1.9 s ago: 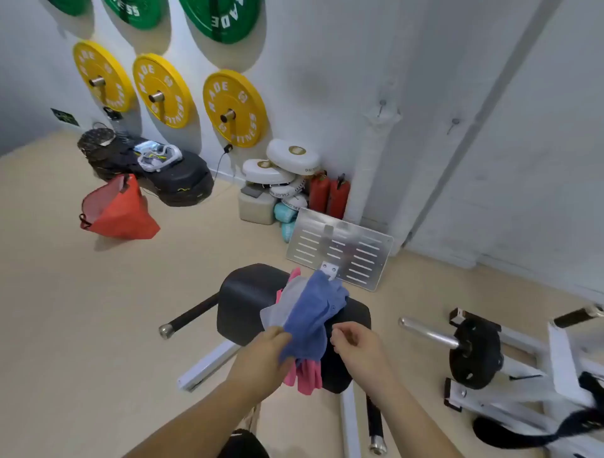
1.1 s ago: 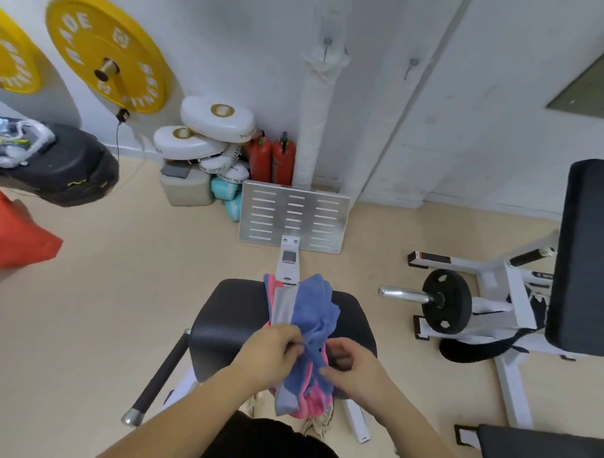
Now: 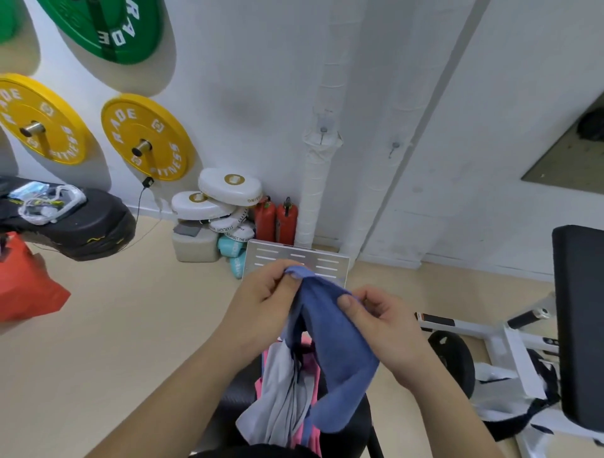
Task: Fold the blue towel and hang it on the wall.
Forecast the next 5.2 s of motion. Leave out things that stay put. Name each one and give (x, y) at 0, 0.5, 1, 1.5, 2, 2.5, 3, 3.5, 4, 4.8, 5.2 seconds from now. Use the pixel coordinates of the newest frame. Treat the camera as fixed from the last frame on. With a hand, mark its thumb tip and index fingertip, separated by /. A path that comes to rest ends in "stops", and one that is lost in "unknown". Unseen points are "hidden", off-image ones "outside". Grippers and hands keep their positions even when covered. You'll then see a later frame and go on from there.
blue towel: (335, 345) (312, 296) (309, 208) (268, 375) outside outside (271, 387) (269, 386) (273, 382) (305, 408) (345, 421)
left hand: (290, 272)/(312, 277) (263, 226)/(276, 231) (241, 153)/(255, 159) (189, 347)/(204, 362) outside (174, 452)/outside (223, 332)/(223, 339) (229, 344)/(231, 348) (220, 353)/(221, 353) (189, 365)/(210, 362) (248, 330)/(252, 333)
right hand: (336, 298)/(342, 310) (369, 310)/(368, 315) (397, 210)/(388, 210) (360, 403)/(344, 398) outside outside (326, 348)/(320, 347) (309, 359)/(314, 362) (317, 353)/(317, 354) (392, 404)/(390, 384) (452, 425)/(451, 410)

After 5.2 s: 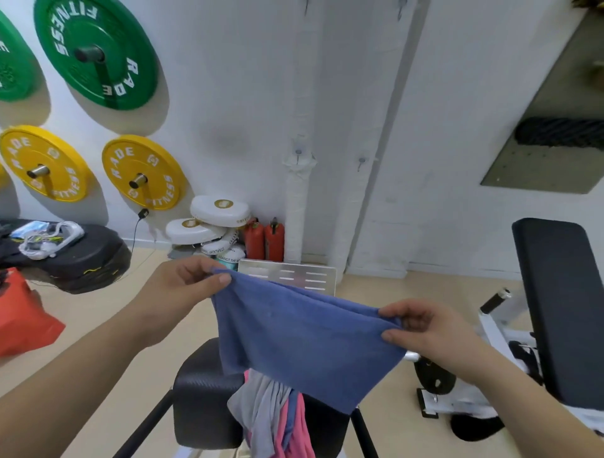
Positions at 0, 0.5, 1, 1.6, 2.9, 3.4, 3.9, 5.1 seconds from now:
blue towel: (302, 338) (332, 338) (346, 352) (292, 318) (252, 400) (261, 370) (262, 374) (207, 371)
left hand: (225, 277)/(228, 278) (254, 281)/(259, 279) (257, 300)/(267, 293) (208, 287)/(226, 280) (161, 452)/(170, 449) (204, 352)/(210, 348) (212, 364)/(218, 353) (161, 336)/(156, 346)
right hand: (386, 338)/(381, 322) (418, 351)/(426, 351) (432, 342)/(429, 330) (368, 298)/(362, 294) (322, 439)/(324, 439) (311, 348)/(311, 350) (308, 359)/(305, 355) (261, 354)/(262, 353)

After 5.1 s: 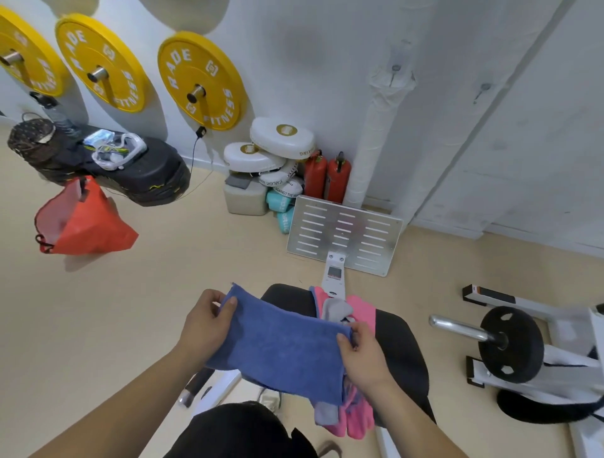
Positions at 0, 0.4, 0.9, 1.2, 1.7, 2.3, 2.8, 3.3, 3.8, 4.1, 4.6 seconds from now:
blue towel: (281, 345) (268, 328) (267, 321) (272, 325) (268, 319) (289, 323) (295, 315) (311, 321) (309, 451) outside (64, 293)
left hand: (233, 298)/(228, 307) (252, 292)/(248, 295) (297, 321)/(297, 315) (254, 319)/(240, 306) (257, 322)/(255, 308) (286, 324)/(277, 297) (291, 326)/(287, 307) (300, 335)/(305, 308) outside/(279, 428) outside/(245, 441) (29, 293)/(26, 265)
right hand: (340, 335)/(341, 335) (304, 329)/(306, 316) (312, 343)/(304, 328) (286, 327)/(290, 309) (260, 339)/(275, 307) (306, 339)/(297, 309) (309, 324)/(307, 306) (313, 337)/(324, 313) outside/(358, 443) outside (101, 297)/(108, 266)

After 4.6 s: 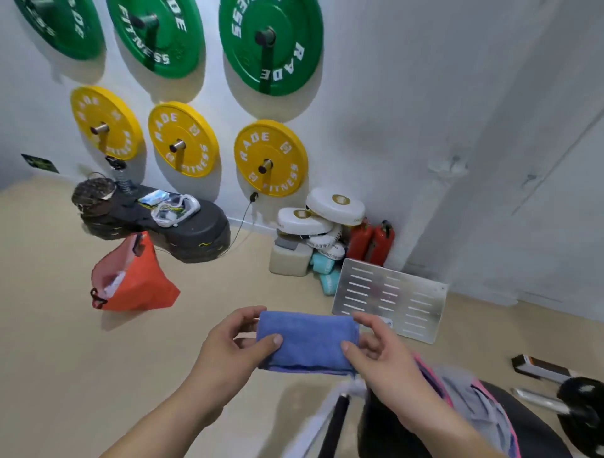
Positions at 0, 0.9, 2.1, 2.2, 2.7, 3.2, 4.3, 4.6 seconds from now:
blue towel: (308, 342) (361, 118) outside outside outside outside outside outside
left hand: (277, 341)/(269, 313) (341, 114)/(344, 101) outside outside outside outside outside outside
right hand: (341, 347)/(345, 317) (383, 131)/(388, 118) outside outside outside outside outside outside

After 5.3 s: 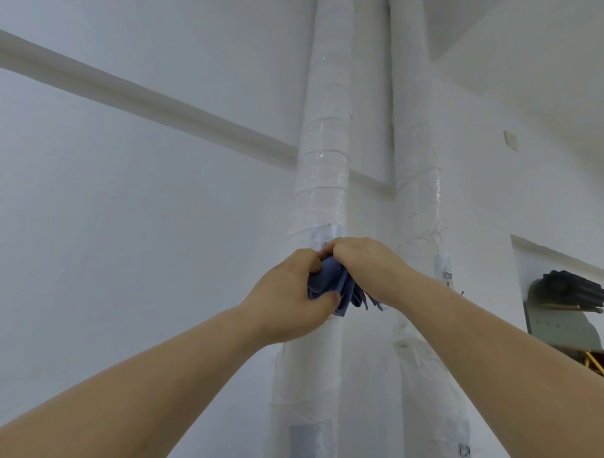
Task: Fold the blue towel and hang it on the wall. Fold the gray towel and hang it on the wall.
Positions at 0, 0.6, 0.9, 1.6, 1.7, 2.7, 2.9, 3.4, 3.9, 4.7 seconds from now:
blue towel: (338, 283) (341, 282) (344, 281) (331, 272) (330, 276) hidden hidden hidden hidden hidden
left hand: (333, 292)/(323, 275) (341, 288)/(341, 264) (341, 293)/(345, 267) (317, 317)/(320, 293) (324, 365)/(328, 343) unknown
right hand: (336, 258)/(324, 271) (369, 279)/(351, 271) (373, 281)/(351, 270) (369, 292)/(357, 274) (365, 339)/(353, 321) unknown

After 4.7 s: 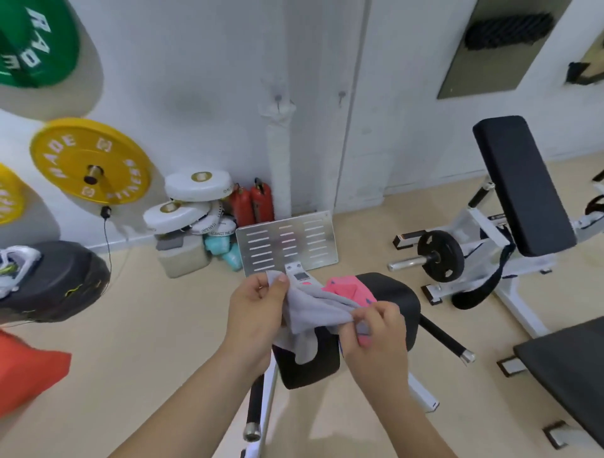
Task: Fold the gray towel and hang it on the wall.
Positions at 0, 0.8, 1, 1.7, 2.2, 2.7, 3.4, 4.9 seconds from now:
gray towel: (310, 312) (305, 392) (299, 351) (337, 193) (355, 343) (357, 351) (335, 314) (330, 298)
left hand: (283, 278)/(288, 286) (246, 321)/(251, 330) (259, 273)/(269, 280) (270, 137)/(284, 124) (315, 398)/(301, 426) (326, 387)/(314, 415) (280, 279)/(283, 286) (295, 251)/(283, 264)
right hand: (352, 323)/(352, 323) (253, 349)/(277, 338) (339, 326)/(353, 331) (461, 154)/(459, 148) (436, 347)/(435, 368) (440, 346)/(434, 359) (368, 256)/(362, 260) (367, 254)/(370, 259)

